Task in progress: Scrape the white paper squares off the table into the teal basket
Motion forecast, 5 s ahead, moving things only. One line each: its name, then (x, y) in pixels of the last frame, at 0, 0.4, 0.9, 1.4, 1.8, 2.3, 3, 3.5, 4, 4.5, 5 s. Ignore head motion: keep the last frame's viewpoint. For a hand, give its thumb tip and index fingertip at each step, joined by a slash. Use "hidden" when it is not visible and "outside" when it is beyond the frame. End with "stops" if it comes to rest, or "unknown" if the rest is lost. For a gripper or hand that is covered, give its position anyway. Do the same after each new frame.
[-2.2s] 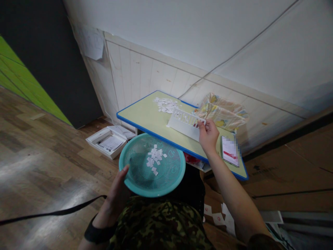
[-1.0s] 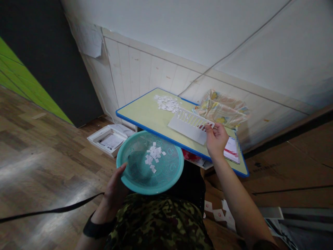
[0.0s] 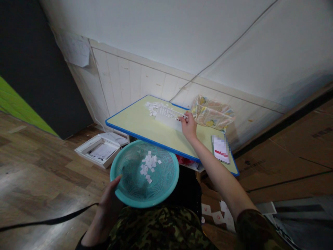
white slotted plastic scraper: (170, 117) (172, 108) (171, 111) (172, 114) (171, 116) (172, 116) (174, 119) (173, 122) (171, 125) stops
right hand: (180, 118)/(183, 117) (180, 108)/(182, 107) (180, 110)/(182, 109) (182, 112)/(185, 112) (181, 111)/(185, 112) (180, 111)/(185, 112) (183, 112)/(186, 112) (181, 113)/(184, 113) (178, 116)/(181, 115) stops

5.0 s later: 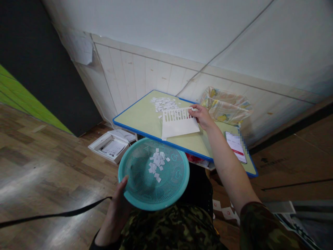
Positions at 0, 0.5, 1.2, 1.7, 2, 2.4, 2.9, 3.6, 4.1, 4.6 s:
teal plastic basket: (154, 174) (154, 174) (154, 174) (154, 174) (154, 174) (154, 174) (154, 173) (149, 171) (145, 169) (146, 170)
white slotted plastic scraper: (180, 123) (181, 124) (183, 122) (182, 123) (182, 121) (181, 123) (181, 112) (176, 113) (171, 122) (171, 122)
left hand: (128, 176)/(135, 169) (128, 176)/(135, 169) (127, 176)/(136, 170) (127, 175)/(135, 168) (127, 176)/(136, 168) (128, 175)/(136, 170) (127, 175)/(136, 167) (123, 174)/(131, 165) (118, 174)/(127, 164) (119, 174)/(127, 165)
right hand: (188, 112)/(190, 110) (188, 112)/(190, 110) (190, 111)/(193, 110) (189, 112)/(191, 110) (190, 111)/(192, 109) (188, 113)/(191, 110) (192, 107)/(197, 106) (186, 108)/(190, 107) (182, 114)/(186, 112) (182, 114)/(186, 112)

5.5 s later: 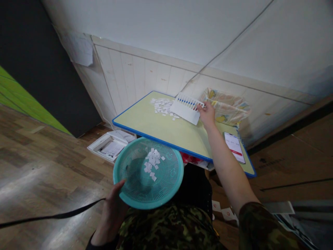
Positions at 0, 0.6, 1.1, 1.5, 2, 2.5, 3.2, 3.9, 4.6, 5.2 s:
white slotted plastic scraper: (187, 108) (182, 110) (184, 112) (184, 114) (182, 116) (179, 119) (172, 127) (181, 118) (185, 137) (194, 123)
left hand: (127, 179)/(130, 174) (127, 179)/(130, 171) (127, 179)/(130, 172) (127, 179)/(131, 171) (128, 179)/(130, 170) (129, 179)/(132, 171) (129, 177)/(133, 168) (128, 176)/(136, 169) stops
right hand: (197, 104)/(199, 105) (192, 107)/(193, 107) (193, 108)/(195, 108) (194, 108)/(195, 109) (192, 110)/(194, 110) (188, 112)/(190, 113) (182, 120)/(182, 120) (193, 114)/(196, 114) (199, 133)/(201, 131) (207, 126)/(211, 125)

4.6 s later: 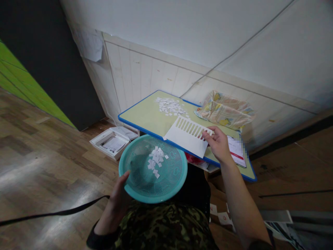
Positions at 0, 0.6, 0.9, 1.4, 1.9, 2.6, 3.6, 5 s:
teal plastic basket: (153, 169) (154, 169) (153, 170) (153, 170) (151, 169) (147, 168) (147, 168) (143, 166)
white slotted plastic scraper: (189, 136) (198, 123) (176, 137) (188, 113) (172, 113) (172, 106) stops
pile of white paper squares: (171, 107) (171, 107) (171, 107) (171, 107) (169, 101) (162, 101) (160, 99) (160, 99)
left hand: (131, 170)/(136, 163) (132, 170)/(138, 164) (132, 171)/(139, 164) (132, 171)/(136, 162) (131, 171)/(135, 162) (126, 169)/(130, 161) (126, 169)/(130, 162) (123, 168)/(128, 161)
right hand: (203, 133)/(205, 132) (211, 127)/(216, 126) (190, 141)/(189, 139) (199, 117)/(199, 117) (181, 119)/(182, 119) (181, 109)/(182, 108) (179, 104)/(179, 104) (179, 106)/(181, 106)

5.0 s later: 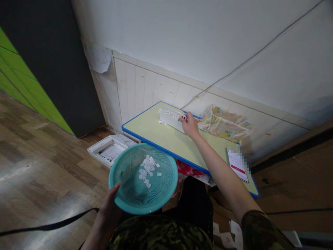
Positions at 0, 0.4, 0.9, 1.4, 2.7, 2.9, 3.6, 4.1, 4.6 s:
white slotted plastic scraper: (173, 119) (170, 121) (175, 119) (177, 120) (177, 127) (185, 126) (172, 120) (166, 126) (171, 131)
pile of white paper squares: (165, 114) (165, 114) (165, 114) (165, 114) (165, 114) (165, 114) (165, 114) (170, 115) (173, 117)
right hand: (181, 119)/(183, 119) (179, 119)/(181, 120) (183, 118)/(185, 119) (186, 119)/(188, 119) (186, 126)/(189, 127) (192, 126)/(194, 127) (179, 120)/(180, 120) (177, 126)/(178, 126) (183, 133)/(185, 134)

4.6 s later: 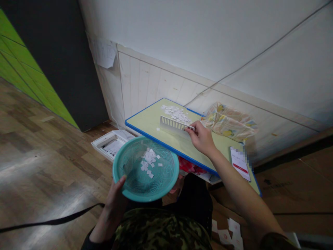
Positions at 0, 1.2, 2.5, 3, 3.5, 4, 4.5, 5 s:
teal plastic basket: (146, 169) (147, 170) hidden hidden (153, 177) stops
white slotted plastic scraper: (175, 127) (178, 134) (197, 115) (190, 114) (183, 114) (181, 114) (186, 120) (188, 121)
pile of white paper squares: (176, 114) (176, 114) (176, 114) (173, 112) (172, 111) stops
right hand: (187, 129)/(190, 130) (189, 139)/(190, 139) (203, 116)/(205, 116) (197, 116)/(200, 116) (191, 114)/(193, 114) (189, 113)/(191, 114) (195, 117)/(196, 117) (198, 117)/(200, 118)

